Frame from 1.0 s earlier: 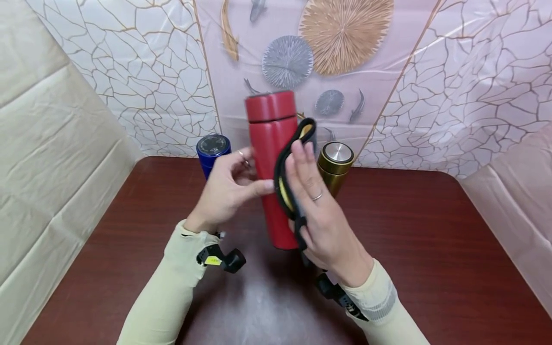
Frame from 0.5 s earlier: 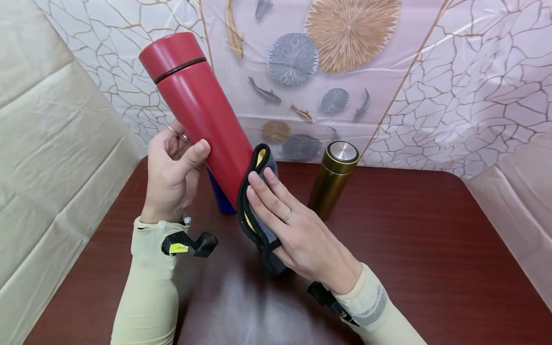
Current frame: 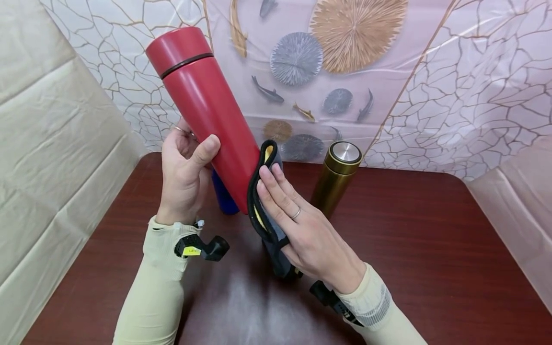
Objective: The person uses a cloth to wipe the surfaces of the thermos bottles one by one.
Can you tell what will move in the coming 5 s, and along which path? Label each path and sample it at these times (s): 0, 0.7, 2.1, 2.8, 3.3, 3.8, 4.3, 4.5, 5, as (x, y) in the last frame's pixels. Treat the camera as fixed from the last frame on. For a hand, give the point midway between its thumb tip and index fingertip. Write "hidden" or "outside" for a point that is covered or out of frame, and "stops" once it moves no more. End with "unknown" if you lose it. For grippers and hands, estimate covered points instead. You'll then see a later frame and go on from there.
red thermos bottle: (214, 121) (214, 126) (267, 162) (268, 160) (207, 125) (287, 188) (278, 172) (250, 145) (223, 130)
gray and yellow cloth: (267, 213) (266, 211) (288, 205) (291, 196) (266, 213) (314, 196) (301, 195) (279, 205) (271, 210)
left hand: (222, 125) (230, 124) (276, 166) (279, 163) (220, 137) (297, 190) (290, 174) (259, 155) (236, 142)
right hand: (279, 205) (273, 206) (294, 193) (292, 190) (279, 208) (312, 180) (300, 187) (283, 197) (282, 204)

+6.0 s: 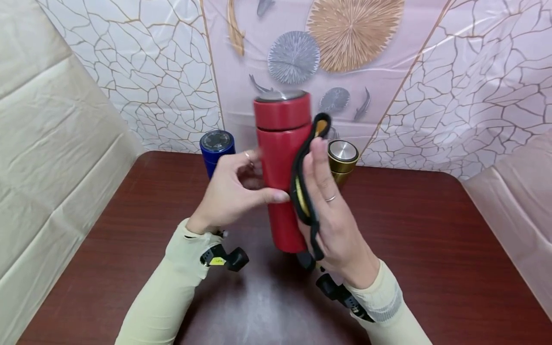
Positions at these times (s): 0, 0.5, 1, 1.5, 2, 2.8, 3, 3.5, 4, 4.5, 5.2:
red thermos bottle: (283, 172) (204, 120) (209, 124) (207, 124) (216, 119) (267, 159) (304, 196) (258, 151) (205, 119) (292, 188) (230, 132)
gray and yellow cloth: (305, 190) (264, 210) (268, 212) (265, 210) (280, 208) (291, 201) (333, 183) (280, 199) (260, 211) (322, 189) (263, 205)
left hand: (294, 176) (219, 137) (216, 126) (221, 125) (231, 138) (277, 170) (313, 197) (269, 165) (223, 139) (298, 195) (247, 155)
right hand: (304, 183) (278, 205) (282, 202) (281, 204) (299, 199) (301, 188) (327, 169) (292, 194) (265, 206) (314, 177) (267, 205)

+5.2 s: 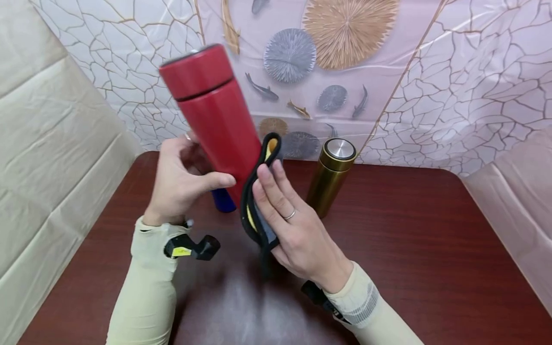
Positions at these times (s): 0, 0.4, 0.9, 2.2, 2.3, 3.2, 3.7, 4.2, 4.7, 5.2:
red thermos bottle: (224, 131) (206, 119) (269, 174) (210, 124) (209, 125) (205, 125) (211, 125) (289, 184) (284, 170) (207, 118)
gray and yellow cloth: (258, 205) (255, 206) (288, 197) (262, 209) (262, 209) (263, 212) (270, 208) (288, 199) (311, 189) (260, 206)
left hand: (241, 154) (222, 139) (278, 180) (221, 134) (222, 134) (219, 141) (225, 142) (295, 194) (295, 178) (227, 136)
right hand: (262, 205) (258, 206) (289, 187) (276, 202) (276, 202) (272, 205) (280, 199) unknown

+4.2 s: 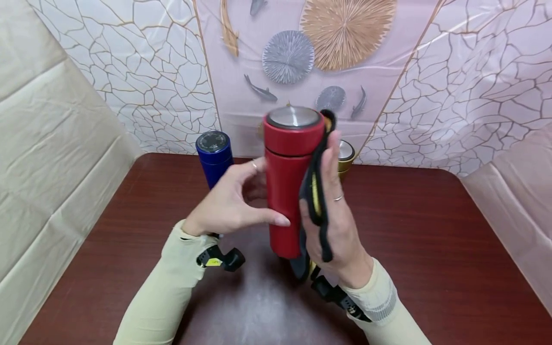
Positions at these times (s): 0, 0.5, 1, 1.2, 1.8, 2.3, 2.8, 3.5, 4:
red thermos bottle: (287, 184) (282, 170) (206, 119) (227, 128) (300, 194) (245, 143) (213, 119) (307, 196) (234, 130)
gray and yellow cloth: (287, 200) (309, 189) (259, 207) (263, 209) (332, 177) (271, 197) (260, 207) (343, 177) (264, 202)
left hand: (294, 194) (294, 179) (225, 137) (244, 142) (311, 200) (259, 159) (231, 138) (317, 203) (248, 149)

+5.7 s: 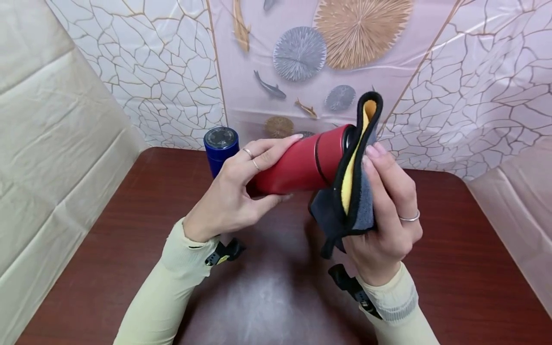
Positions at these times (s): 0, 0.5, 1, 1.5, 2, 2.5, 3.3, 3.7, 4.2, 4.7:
gray and yellow cloth: (352, 187) (358, 193) (355, 188) (357, 190) (349, 201) (364, 192) (350, 200) (362, 193) (358, 205) (350, 198)
right hand: (363, 170) (364, 160) (362, 154) (356, 159) (360, 164) (360, 156) (354, 161) (356, 157) (359, 161) (358, 157)

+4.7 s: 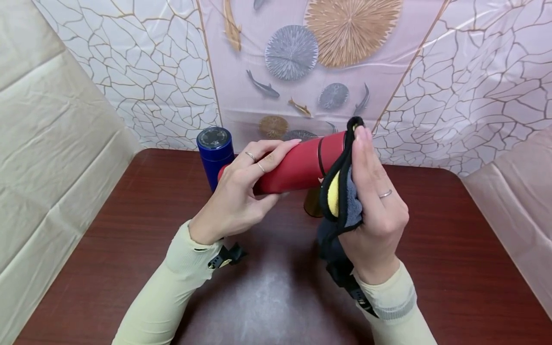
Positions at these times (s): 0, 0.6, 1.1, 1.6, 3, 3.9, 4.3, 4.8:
red thermos bottle: (286, 168) (285, 166) (287, 166) (289, 168) (233, 135) (232, 142) (240, 145) (240, 145)
gray and yellow cloth: (340, 196) (350, 196) (345, 201) (345, 199) (314, 206) (324, 216) (326, 214) (331, 193)
left hand: (297, 166) (295, 165) (297, 164) (292, 161) (242, 133) (253, 149) (257, 152) (252, 149)
right hand: (347, 155) (347, 152) (347, 160) (350, 156) (322, 180) (316, 188) (331, 182) (325, 175)

